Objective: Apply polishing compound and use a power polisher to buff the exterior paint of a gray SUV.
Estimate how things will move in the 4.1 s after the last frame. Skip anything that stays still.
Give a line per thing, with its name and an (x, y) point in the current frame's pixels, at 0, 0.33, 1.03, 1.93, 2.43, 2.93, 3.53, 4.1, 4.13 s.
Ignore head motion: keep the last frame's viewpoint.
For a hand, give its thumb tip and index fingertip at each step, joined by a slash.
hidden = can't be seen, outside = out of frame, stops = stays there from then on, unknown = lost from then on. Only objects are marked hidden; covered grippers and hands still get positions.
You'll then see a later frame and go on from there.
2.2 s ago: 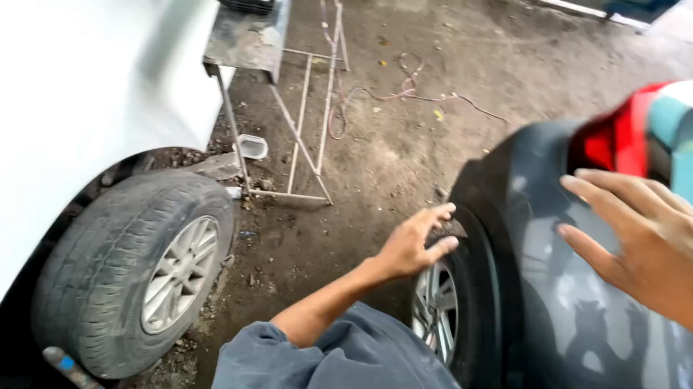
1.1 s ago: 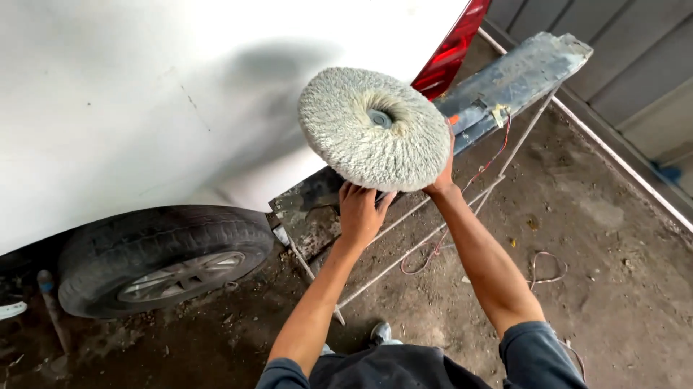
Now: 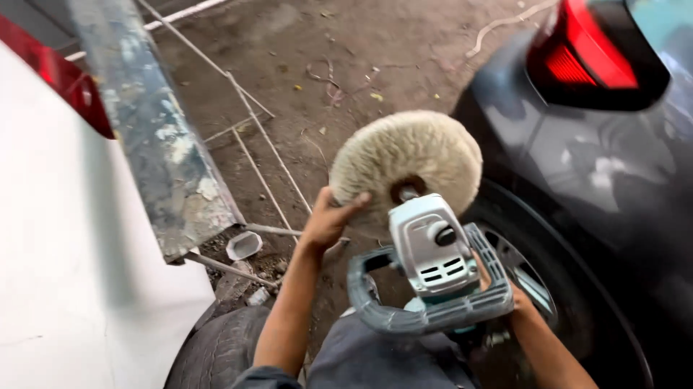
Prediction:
teal power polisher with wool pad: (428, 240) (485, 345) outside outside outside outside (551, 350) (548, 330) (550, 331)
left hand: (369, 199)/(374, 187) (461, 292)/(449, 281) (495, 335)/(481, 339) outside outside outside outside/(518, 386) outside/(525, 367) outside/(525, 366)
right hand: (458, 303)/(452, 252) outside/(496, 387) outside outside outside outside outside outside outside

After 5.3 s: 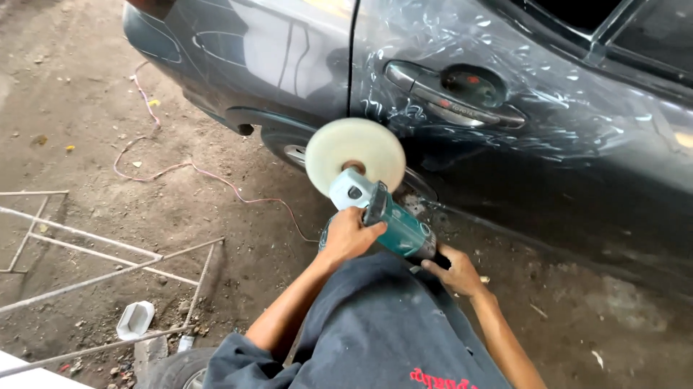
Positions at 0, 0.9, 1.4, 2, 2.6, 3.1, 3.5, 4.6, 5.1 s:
teal power polisher with wool pad: (366, 197) (370, 198) (371, 198) (372, 201) (373, 194) (389, 185) (393, 186) (389, 190) (382, 185)
left hand: (382, 228)/(369, 229) (386, 230)/(371, 234) (387, 231)/(370, 235) (390, 232)/(375, 234) (387, 226)/(374, 230) (407, 223)/(390, 225) (410, 224)/(394, 226) (407, 224)/(393, 229) (396, 221)/(380, 225)
right hand: (424, 266)/(428, 246) (427, 275)/(432, 258) (428, 275)/(433, 261) (428, 275)/(434, 260) (427, 268)/(435, 246) (435, 261)/(449, 236) (443, 258)/(457, 233) (448, 259)/(460, 240) (440, 259)/(453, 240)

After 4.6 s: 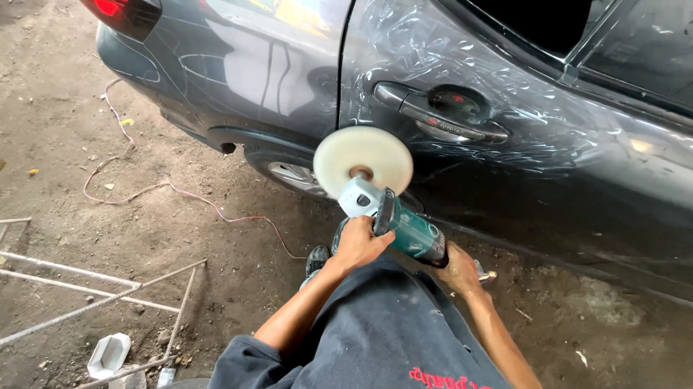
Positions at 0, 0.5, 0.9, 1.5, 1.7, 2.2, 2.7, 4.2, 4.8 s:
teal power polisher with wool pad: (371, 201) (365, 197) (331, 187) (305, 150) (299, 158) (318, 145) (350, 165) (314, 142) (278, 88)
left hand: (389, 235)/(376, 240) (379, 232)/(363, 236) (341, 220)/(327, 225) (313, 186)/(299, 189) (310, 191)/(290, 192) (336, 191)/(316, 186) (362, 220)/(347, 209) (329, 199)/(315, 185) (290, 157)/(272, 139)
right hand: (430, 267)/(440, 249) (422, 268)/(434, 248) (387, 258)/(398, 234) (355, 232)/(368, 209) (345, 236)/(358, 218) (339, 226)/(357, 212) (345, 243)/(364, 234) (312, 228)/(328, 220) (270, 184)/(280, 177)

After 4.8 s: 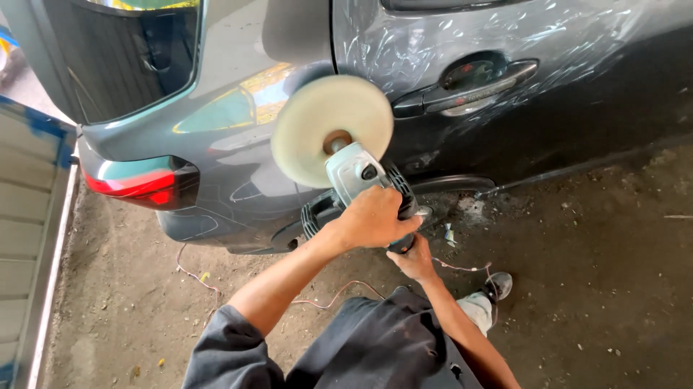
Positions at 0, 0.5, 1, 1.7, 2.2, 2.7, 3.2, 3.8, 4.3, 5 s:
teal power polisher with wool pad: (353, 171) (337, 187) (336, 183) (385, 212) (332, 180) (339, 199) (339, 196) (363, 196) (430, 202) (375, 197)
left hand: (420, 218)/(388, 213) (390, 245)/(371, 236) (355, 271)/(350, 231) (404, 277)/(379, 265) (357, 257)/(324, 249) (360, 270)/(331, 261) (365, 265)/(336, 257) (405, 262)/(375, 252) (477, 260)/(445, 251) (412, 261)/(381, 251)
right hand: (389, 252)/(392, 240) (374, 267)/(379, 251) (369, 262)/(374, 247) (406, 292)/(410, 275) (360, 261)/(365, 245) (361, 282)/(368, 269) (360, 279)/(365, 268) (378, 275)/(382, 261) (430, 273)/(431, 267) (395, 273)/(402, 259)

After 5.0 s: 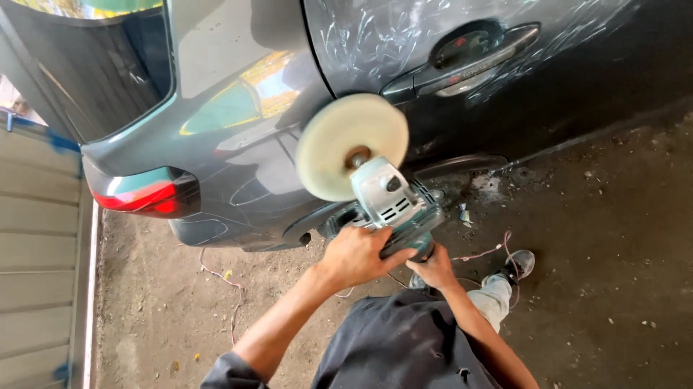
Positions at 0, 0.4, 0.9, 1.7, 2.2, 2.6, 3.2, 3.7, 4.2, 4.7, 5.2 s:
teal power polisher with wool pad: (376, 186) (317, 152) (313, 119) (308, 126) (312, 124) (334, 114) (309, 128) (341, 86) (326, 88) (352, 77) (310, 113)
left hand: (410, 254)/(379, 245) (348, 242)/(313, 228) (333, 214)/(289, 198) (321, 203)/(280, 173) (316, 117)/(279, 118) (351, 118)/(310, 119) (315, 119)/(281, 124) (372, 74)/(330, 65) (353, 60)/(312, 57) (381, 58)/(343, 50) (323, 105)/(290, 106)
right hand: (407, 260)/(414, 245) (348, 244)/(352, 229) (309, 230)/(325, 209) (273, 216)/(284, 194) (249, 203)/(263, 180) (255, 197)/(265, 181) (239, 210)/(250, 189) (274, 161)/(287, 144) (264, 168)/(276, 145) (286, 165)/(305, 139) (256, 202)/(270, 174)

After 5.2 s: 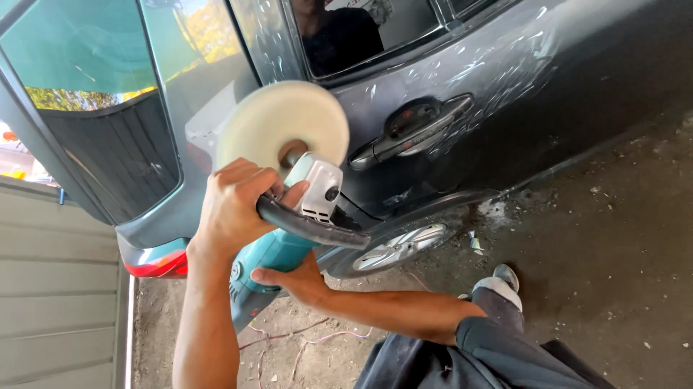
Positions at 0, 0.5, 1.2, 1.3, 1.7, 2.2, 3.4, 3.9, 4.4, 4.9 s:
teal power polisher with wool pad: (298, 189) (334, 157) (394, 124) (404, 121) (388, 127) (335, 163) (404, 118) (333, 158) (343, 154) (326, 160)
left hand: (305, 190)/(276, 196) (342, 147)/(312, 152) (426, 109)/(393, 110) (439, 106)/(404, 105) (424, 113)/(391, 116) (341, 148)/(314, 160) (440, 95)/(409, 94) (344, 149)/(316, 157) (359, 139)/(330, 146) (340, 153)/(308, 161)
right hand: (257, 272)/(269, 241) (285, 237)/(294, 211) (326, 205)/(335, 185) (333, 201)/(346, 178) (334, 212)/(341, 186) (299, 250)/(302, 221) (347, 191)/(359, 169) (294, 244)/(303, 214) (297, 236)/(303, 210) (293, 242)/(301, 216)

